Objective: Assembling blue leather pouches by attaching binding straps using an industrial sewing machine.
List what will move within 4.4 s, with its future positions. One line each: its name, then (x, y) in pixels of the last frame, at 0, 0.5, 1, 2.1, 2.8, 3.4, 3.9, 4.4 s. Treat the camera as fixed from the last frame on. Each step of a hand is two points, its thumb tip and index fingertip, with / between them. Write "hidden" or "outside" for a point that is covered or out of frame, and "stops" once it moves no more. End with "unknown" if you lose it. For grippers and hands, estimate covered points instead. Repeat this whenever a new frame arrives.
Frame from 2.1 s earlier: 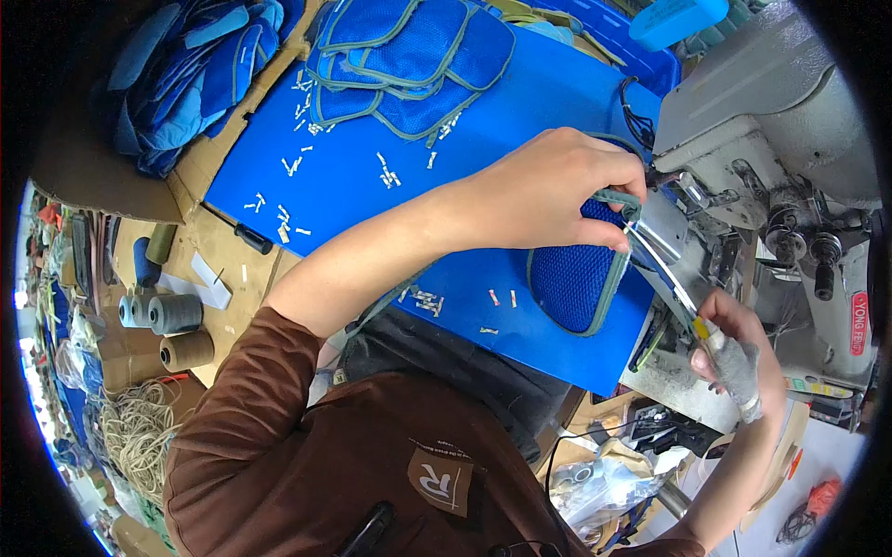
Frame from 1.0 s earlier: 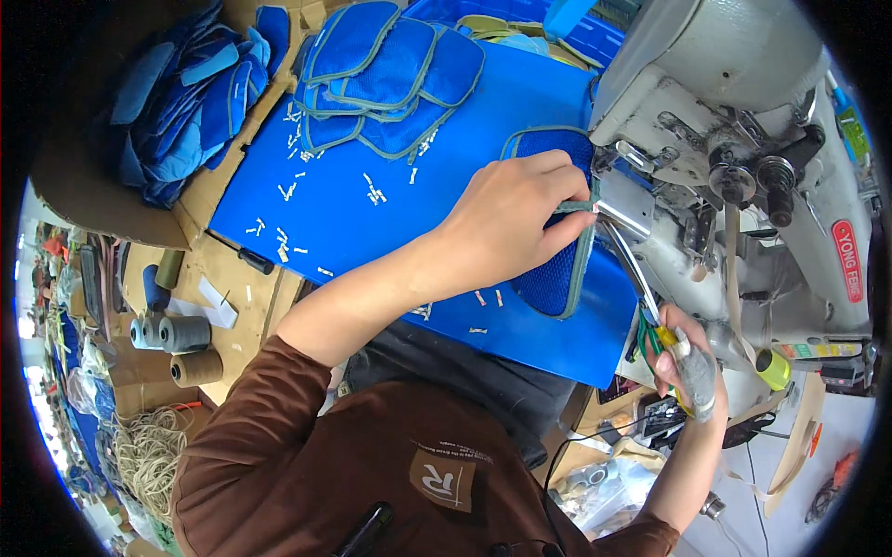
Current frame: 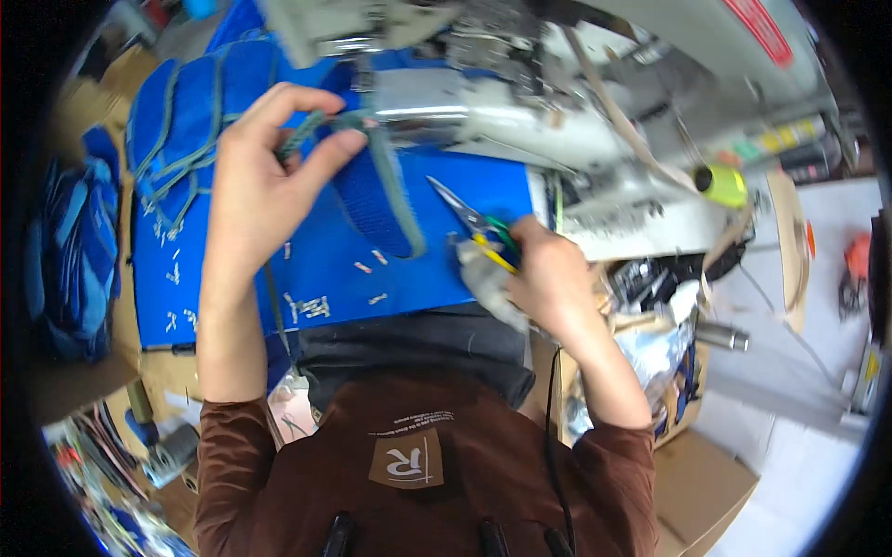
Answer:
blue mesh pouch panel: (365, 174) (359, 106) (370, 162) (371, 184) stops
gray-green binding strap: (309, 132) (339, 132) (328, 138) (349, 139) (363, 125) (353, 127) stops
left hand: (351, 135)/(338, 112) (362, 128)/(356, 156) (351, 136)/(346, 162) (363, 144)/(387, 113) (388, 133)/(369, 128) (391, 129)/(375, 129) (391, 127)/(372, 162) (391, 129)/(364, 167)
right hand: (502, 265)/(523, 239) (369, 154)/(388, 105) (367, 192)/(397, 185) (410, 175)/(408, 160) (409, 146)/(405, 150) (400, 144)/(404, 156) (409, 134)/(400, 144) (404, 133)/(393, 143)

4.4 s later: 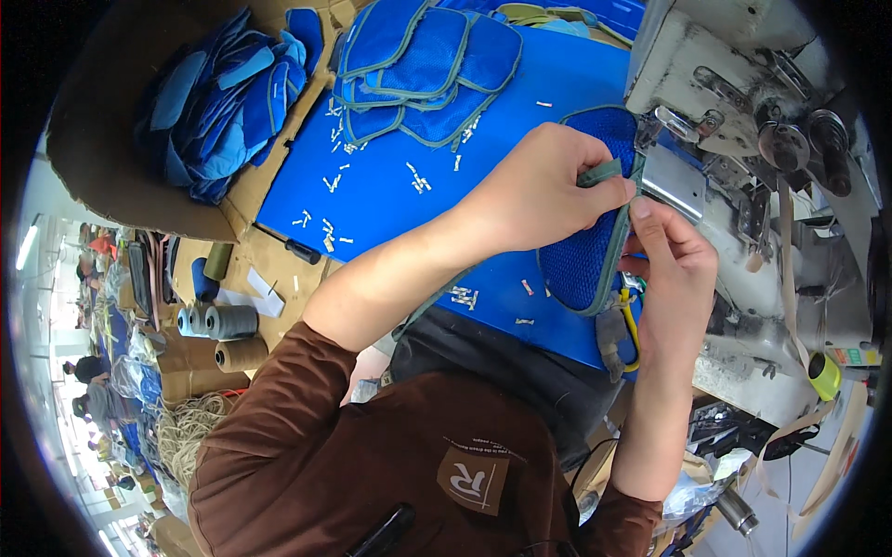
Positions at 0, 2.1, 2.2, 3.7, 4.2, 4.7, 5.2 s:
blue mesh pouch panel: (588, 230) (585, 224) (586, 224) (590, 193) (593, 146) (608, 130) (597, 125)
gray-green binding strap: (599, 174) (601, 171) (601, 172) (621, 199) (598, 206) (595, 182) (625, 210)
left hand: (630, 191)/(592, 209) (625, 203)/(604, 214) (623, 206)/(602, 214) (585, 198)/(630, 171) (592, 206)/(625, 182) (610, 190)/(624, 156) (635, 237)/(629, 151)
right hand: (639, 201)/(622, 202) (636, 205)/(621, 210) (636, 206)/(622, 211) (617, 212)/(614, 218) (634, 194)/(618, 207) (640, 205)/(624, 229) (639, 351)/(655, 309)

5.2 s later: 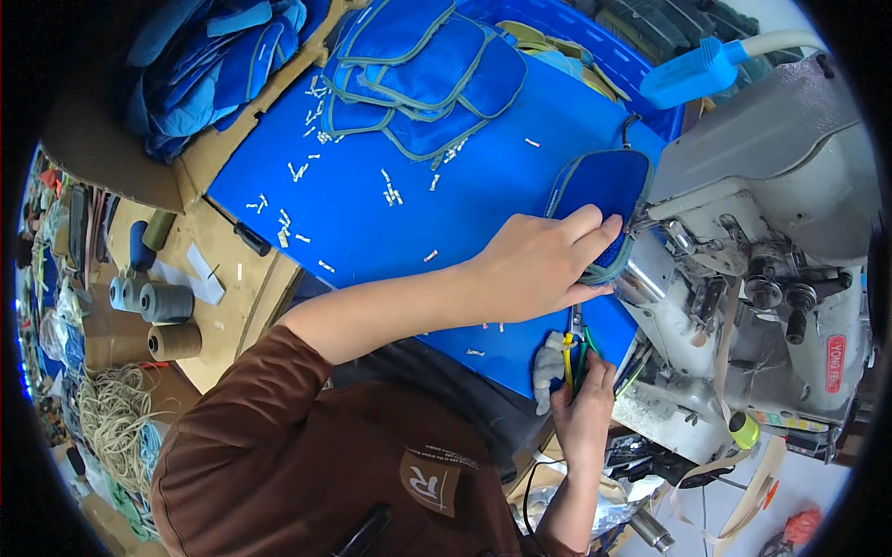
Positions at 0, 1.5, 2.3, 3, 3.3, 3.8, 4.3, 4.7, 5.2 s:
scissors with yellow and green handles: (573, 345) (559, 304) (592, 315) stops
blue mesh pouch panel: (602, 198) (441, 53) (388, 22) stops
blue mesh pouch panel: hidden hidden hidden hidden hidden hidden (254, 55) (374, 90) (442, 260)
gray-green binding strap: (599, 274) (409, 53) (564, 263) (494, 269) (499, 296) (533, 325) (498, 339) (506, 355) (472, 391)
left hand: (601, 299)/(618, 223) (413, 70)/(408, 37) (577, 239)/(557, 274) (497, 247)/(504, 269) (481, 224)/(482, 241) (273, 92)/(270, 87) (221, 75)/(216, 71) (277, 142)/(302, 104) (426, 242)/(450, 199)
right hand: (576, 388)/(596, 354) (543, 319)/(566, 310) (518, 312)/(521, 275) (494, 324)/(494, 323) (510, 344)/(512, 352) (525, 360)/(526, 350) (502, 368)/(509, 361) (498, 382)/(509, 372) (490, 410)/(499, 404)

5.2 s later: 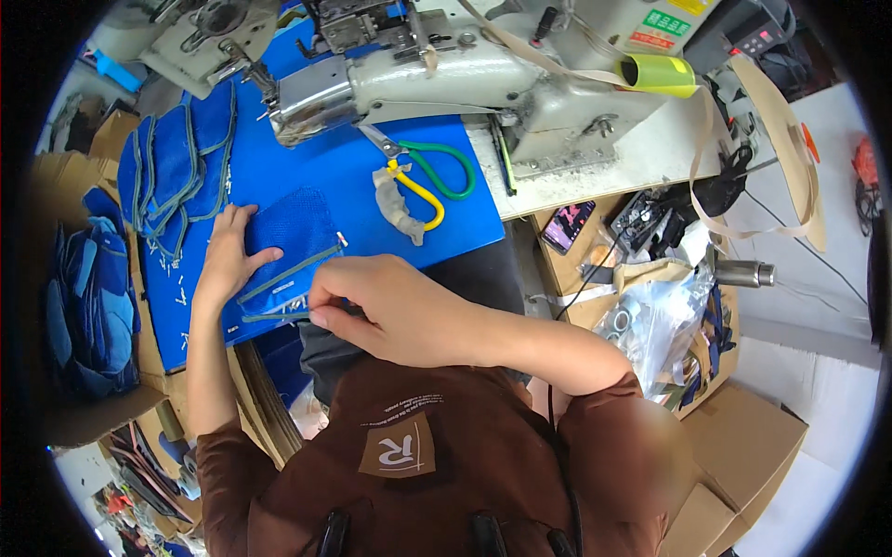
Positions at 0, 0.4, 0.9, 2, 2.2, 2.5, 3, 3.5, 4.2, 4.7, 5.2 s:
blue mesh pouch panel: (290, 248) (256, 269) (262, 287) (261, 275) (260, 276) (262, 279) (256, 276) (248, 272) (273, 207) (281, 178) (274, 166)
gray-green binding strap: (283, 316) (253, 318) (257, 278) (284, 245) (279, 239) (281, 242) (277, 240) (273, 230) (291, 144) (314, 111) (323, 142)
left hand: (268, 250)/(250, 210) (240, 249)/(233, 238) (265, 270)/(251, 251) (246, 249)/(239, 238) (247, 248)/(239, 238) (251, 266)/(240, 240) (249, 253)/(236, 243) (237, 230)/(227, 215) (270, 135)/(270, 127) (292, 86)/(308, 72) (271, 86)/(261, 66)
right hand: (321, 317)/(329, 305) (295, 314)/(302, 302) (298, 276)/(305, 270) (326, 243)/(335, 241) (313, 238)/(334, 233) (312, 240)/(334, 237) (305, 238)/(317, 220) (305, 246)/(317, 232) (300, 158)/(314, 179) (307, 113)/(312, 142) (298, 110)/(305, 144)

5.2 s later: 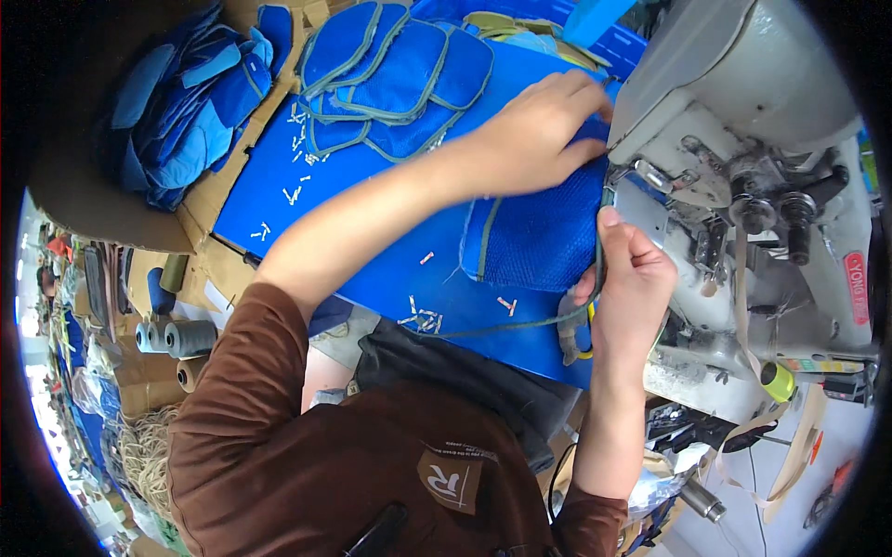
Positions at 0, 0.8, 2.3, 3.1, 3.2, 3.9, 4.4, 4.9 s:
blue mesh pouch panel: (541, 223) (577, 210) (584, 169) (586, 163) (583, 161) (567, 199) (576, 185) (585, 190)
gray-green binding strap: (602, 258) (534, 268) (525, 269) (534, 261) (535, 263) (539, 268) (541, 285) (544, 272)
left hand: (596, 156)/(603, 129) (581, 239)/(596, 220) (561, 236)/(589, 227) (562, 217)/(598, 217) (561, 220)/(595, 218) (566, 234)/(591, 218) (558, 244)/(585, 238) (563, 232)/(591, 226)
right hand: (607, 211)/(582, 237) (596, 279)/(595, 282) (549, 228)/(546, 229) (558, 227)/(552, 238) (561, 226)/(555, 238) (579, 238)/(568, 252) (581, 238)/(570, 244) (568, 228)/(564, 235)

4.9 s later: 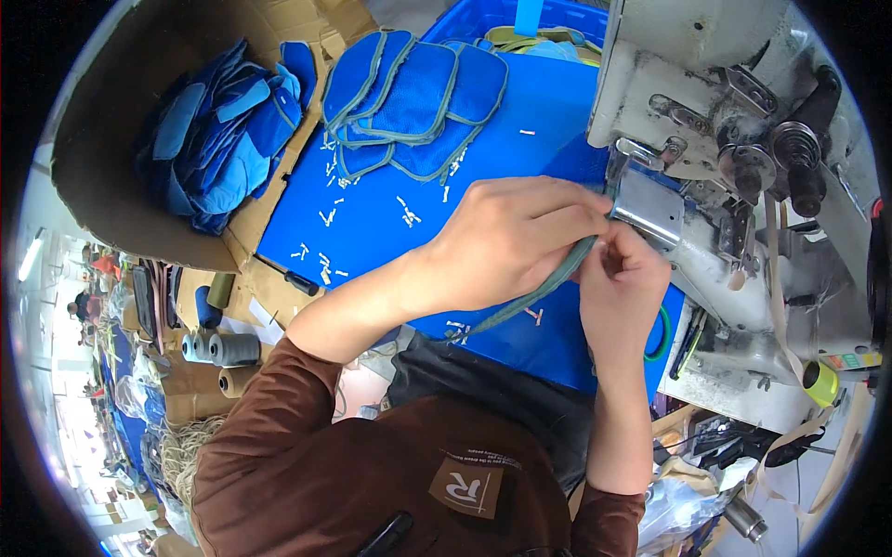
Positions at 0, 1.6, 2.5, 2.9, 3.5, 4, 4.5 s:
blue mesh pouch panel: (592, 188) (567, 269) (568, 254) (575, 191) (575, 178) (591, 178) (591, 170)
gray-green binding strap: (557, 276) (554, 270) (551, 273) (572, 292) (568, 295) (557, 297) (546, 277)
left hand: (572, 232)/(597, 223) (575, 233)/(599, 216) (582, 250)/(595, 226) (586, 260)/(604, 241) (579, 269)/(594, 253) (578, 263)/(600, 248) (582, 236)/(594, 210)
right hand: (582, 230)/(578, 237) (594, 230)/(584, 233) (592, 253)/(597, 283) (608, 231)/(600, 245) (607, 240)/(599, 249) (596, 229)/(591, 238) (558, 235)/(568, 245)

